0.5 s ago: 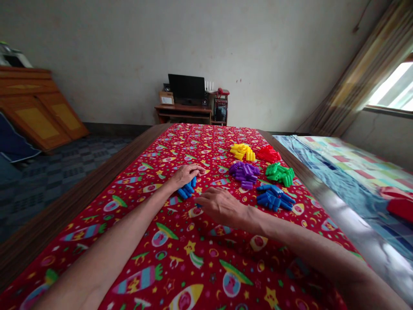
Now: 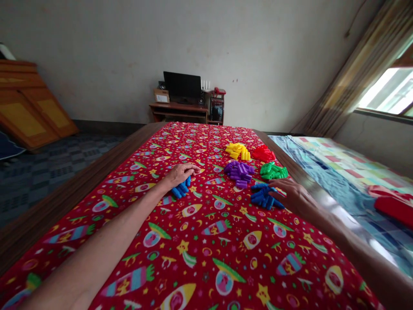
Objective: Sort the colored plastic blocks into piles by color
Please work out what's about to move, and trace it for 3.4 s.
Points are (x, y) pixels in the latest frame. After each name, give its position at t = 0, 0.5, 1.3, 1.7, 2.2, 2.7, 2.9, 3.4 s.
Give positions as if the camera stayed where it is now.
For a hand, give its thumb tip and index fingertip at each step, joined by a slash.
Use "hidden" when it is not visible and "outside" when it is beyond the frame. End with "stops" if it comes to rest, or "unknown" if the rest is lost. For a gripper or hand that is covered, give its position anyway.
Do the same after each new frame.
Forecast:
blue plastic block: (179, 190) (179, 190) (271, 181) (269, 187) hidden hidden hidden hidden
blue plastic block: (188, 181) (188, 181) (188, 181) (188, 181) (186, 181) (221, 184) (245, 195) (249, 201)
left hand: (193, 172)/(198, 173) (192, 170)/(198, 172) (192, 171)/(199, 170) (192, 171)/(198, 172) (185, 163)/(188, 157) (183, 161)/(183, 157) (183, 163)/(184, 159) (184, 164)/(186, 161)
right hand: (271, 191)/(267, 189) (191, 206)/(192, 204) (269, 188)/(267, 179) (279, 189)/(273, 184) (190, 193)/(186, 189) (224, 197)/(218, 198) (250, 202)/(240, 204) (264, 173)/(254, 172)

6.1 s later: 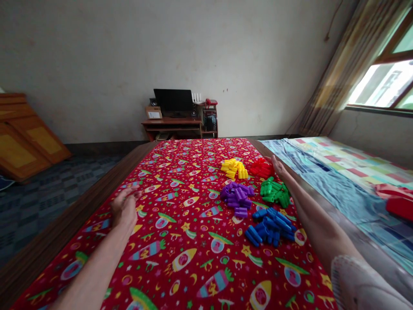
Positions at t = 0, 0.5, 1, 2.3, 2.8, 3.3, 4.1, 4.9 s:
pile of colored plastic blocks: (257, 196) (248, 198) (239, 204) (210, 235) (212, 230) (168, 228) (136, 237) (126, 239)
right hand: (272, 155)/(264, 159) (231, 164)/(221, 167) (211, 157)/(212, 166) (201, 186)/(188, 190) (280, 234)/(270, 213) (188, 199)/(183, 191) unknown

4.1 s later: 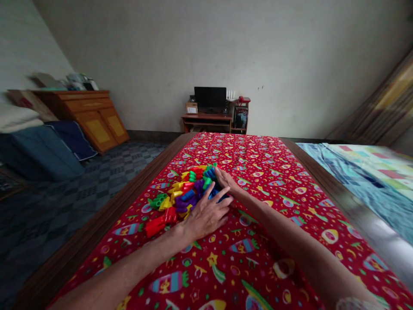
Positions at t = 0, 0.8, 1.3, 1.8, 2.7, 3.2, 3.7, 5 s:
pile of colored plastic blocks: (188, 195) (184, 193) (182, 197) (187, 201) (189, 200) (192, 202) (197, 201) (232, 208)
left hand: (227, 220)/(231, 212) (185, 172)/(183, 168) (167, 181)/(168, 175) (174, 162)/(178, 160) (183, 220)/(176, 189) (175, 166)/(181, 164) (200, 156)/(204, 161) (212, 242)/(210, 190)

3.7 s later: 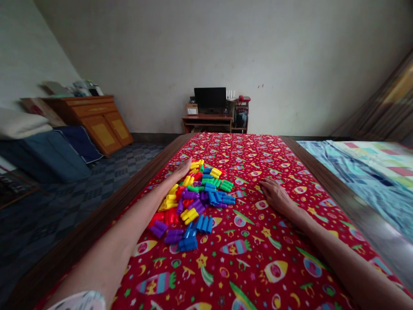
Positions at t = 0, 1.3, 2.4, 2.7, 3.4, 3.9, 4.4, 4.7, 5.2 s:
pile of colored plastic blocks: (192, 201) (229, 208) (239, 181) (237, 184) (235, 184) (237, 185) stops
yellow plastic block: hidden hidden hidden (264, 179) (264, 179) (264, 179) (264, 179) (255, 179) (256, 175)
left hand: (195, 156)/(200, 161) (205, 243)/(203, 191) (245, 209)/(255, 210) (273, 235)/(283, 232) unknown
right hand: (262, 187)/(256, 186) (268, 184)/(261, 182) (272, 180)/(266, 178) (268, 180)/(261, 178) (265, 180)/(257, 177) (266, 180)/(257, 177) (260, 184)/(253, 179) (253, 186)/(246, 182) (257, 177)/(253, 176)

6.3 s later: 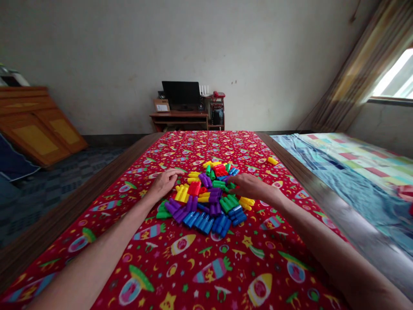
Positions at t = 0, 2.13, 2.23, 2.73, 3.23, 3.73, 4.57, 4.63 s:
green plastic block: (231, 185) (250, 161) stops
green plastic block: (219, 184) (216, 186) (217, 184) (251, 164) stops
red plastic block: (220, 171) (220, 171) (220, 171) (220, 171) (219, 171) (233, 161) (240, 179) (240, 179)
yellow plastic block: hidden hidden hidden (218, 161) (218, 161) (218, 161) (214, 154) (214, 153)
left hand: (176, 176)/(184, 177) (205, 182)/(208, 175) (205, 182)/(209, 176) (205, 181)/(210, 177) (206, 182)/(212, 177) (206, 183)/(213, 178) stops
right hand: (231, 190)/(230, 188) (219, 190)/(213, 187) (220, 185)/(217, 185) (254, 165)/(251, 165) (217, 165)/(216, 161) (234, 155)/(230, 151) (215, 158)/(214, 156) (218, 156)/(218, 155)

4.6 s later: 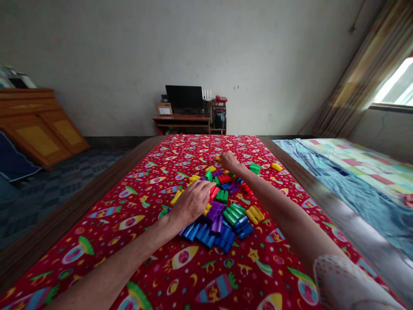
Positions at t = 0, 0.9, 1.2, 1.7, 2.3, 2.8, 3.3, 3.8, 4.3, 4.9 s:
yellow plastic block: (277, 167) (277, 167) (277, 167) (277, 167) (277, 167) (277, 167) (271, 166) (264, 159) (264, 165) (264, 165)
green plastic block: (256, 167) (256, 167) (256, 167) (256, 167) (254, 166) (240, 161) stops
green plastic block: (254, 171) (254, 171) (254, 171) (254, 171) (253, 170) (239, 165) stops
yellow plastic block: (218, 158) (258, 165) (272, 167) (262, 157) (268, 161) (272, 164) (269, 164) (262, 158) (264, 161) (264, 161)
yellow plastic block: (211, 170) (211, 170) (211, 170) (211, 170) (211, 170) (211, 170) (211, 170) (211, 170) (208, 169) (273, 156)
right hand: (221, 160)/(220, 160) (254, 158)/(255, 161) (225, 174)/(224, 172) (264, 157)/(262, 156) (257, 169)/(256, 166) (243, 166)/(243, 165) (265, 170)/(269, 160) (259, 161)/(263, 152) (212, 170)/(204, 169) (273, 158)/(270, 161)

